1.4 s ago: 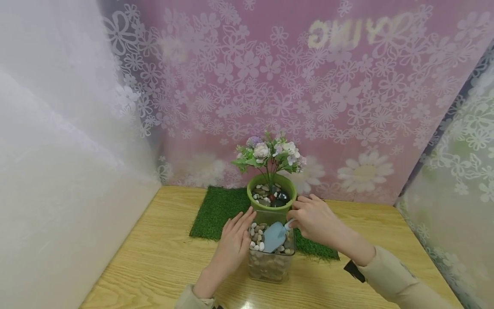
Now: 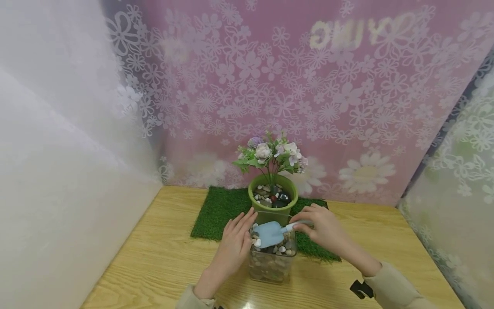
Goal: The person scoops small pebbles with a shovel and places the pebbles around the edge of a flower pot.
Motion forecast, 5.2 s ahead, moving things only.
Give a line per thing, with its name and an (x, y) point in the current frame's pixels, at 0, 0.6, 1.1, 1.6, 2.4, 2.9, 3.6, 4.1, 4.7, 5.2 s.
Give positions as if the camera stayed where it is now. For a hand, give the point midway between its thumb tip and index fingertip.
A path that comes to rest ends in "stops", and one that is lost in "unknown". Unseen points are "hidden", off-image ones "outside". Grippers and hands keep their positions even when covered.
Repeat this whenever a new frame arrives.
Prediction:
light blue garden shovel: (273, 233) (283, 228) (284, 228) (294, 204) (304, 185) (305, 183) (301, 180) (298, 181) (293, 187) (292, 199)
white and tan pebbles: (257, 242) (267, 234) (266, 233) (276, 205) (288, 186) (291, 188) hidden hidden hidden hidden
right hand: (297, 225) (311, 226) (312, 228) (321, 208) (326, 186) (324, 183) (321, 175) (320, 179) (319, 188) (322, 199)

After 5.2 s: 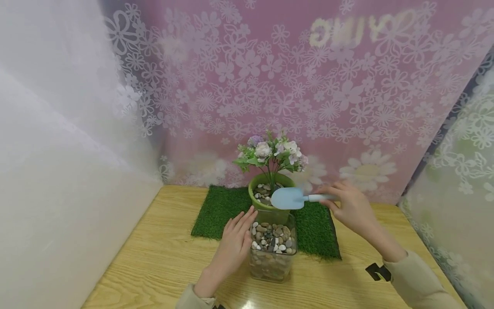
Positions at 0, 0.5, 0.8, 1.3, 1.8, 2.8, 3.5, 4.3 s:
light blue garden shovel: (293, 198) (282, 222) (278, 228) (275, 234) (271, 234) (280, 229) (286, 224) (300, 191)
small white pebble: hidden hidden hidden hidden hidden (264, 235) (269, 229) (283, 191)
right hand: (322, 198) (310, 213) (302, 218) (295, 224) (291, 225) (306, 223) (313, 221) (326, 193)

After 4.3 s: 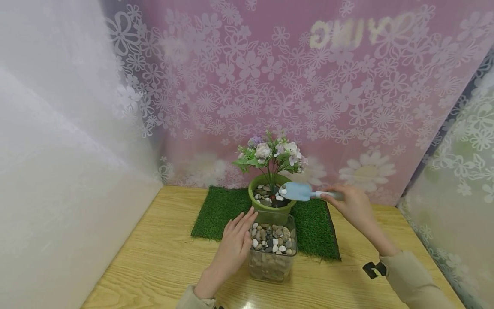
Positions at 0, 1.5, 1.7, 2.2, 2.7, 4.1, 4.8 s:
light blue garden shovel: (300, 191) (302, 182) (300, 183) (297, 193) (286, 209) (273, 239) (271, 236)
right hand: (326, 194) (325, 181) (324, 184) (322, 193) (313, 205) (288, 226) (293, 225)

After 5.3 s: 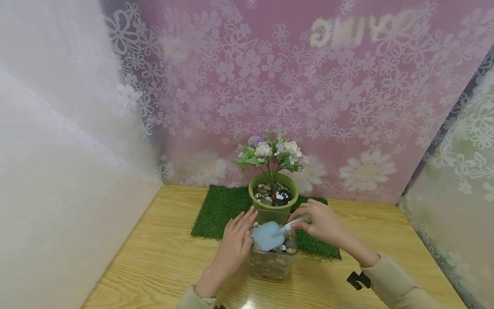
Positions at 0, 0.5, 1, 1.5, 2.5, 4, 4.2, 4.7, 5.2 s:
light blue garden shovel: (272, 235) (283, 224) (295, 208) (293, 192) (286, 187) (287, 207) (286, 214) (283, 213) (281, 216)
small brown pebble: hidden (268, 232) (279, 211) (278, 194) hidden hidden hidden hidden hidden
right hand: (295, 224) (309, 218) (323, 206) (318, 193) (305, 184) (315, 201) (311, 204) (300, 198) (291, 203)

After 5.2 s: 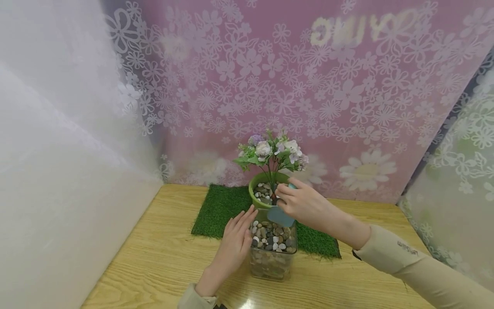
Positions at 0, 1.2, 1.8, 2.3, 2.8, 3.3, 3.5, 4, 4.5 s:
light blue garden shovel: (282, 215) (278, 229) (270, 235) (269, 237) (272, 234) (284, 223) (291, 212) (301, 198) (301, 187)
small brown pebble: hidden hidden hidden hidden (255, 239) (267, 223) (274, 211) (285, 194) (286, 185)
right hand: (291, 202) (294, 215) (289, 221) (291, 225) (296, 225) (313, 218) (320, 212) (330, 198) (323, 187)

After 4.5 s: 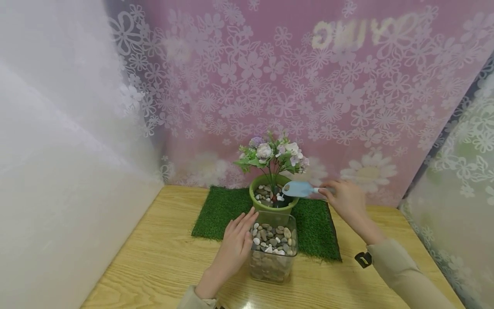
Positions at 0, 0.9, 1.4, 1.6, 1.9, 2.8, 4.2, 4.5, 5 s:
light blue garden shovel: (302, 189) (302, 183) (302, 187) (298, 190) (289, 204) (280, 237) (275, 239) stops
right hand: (324, 189) (323, 182) (329, 185) (326, 187) (315, 196) (295, 221) (296, 225) (293, 226) (292, 226)

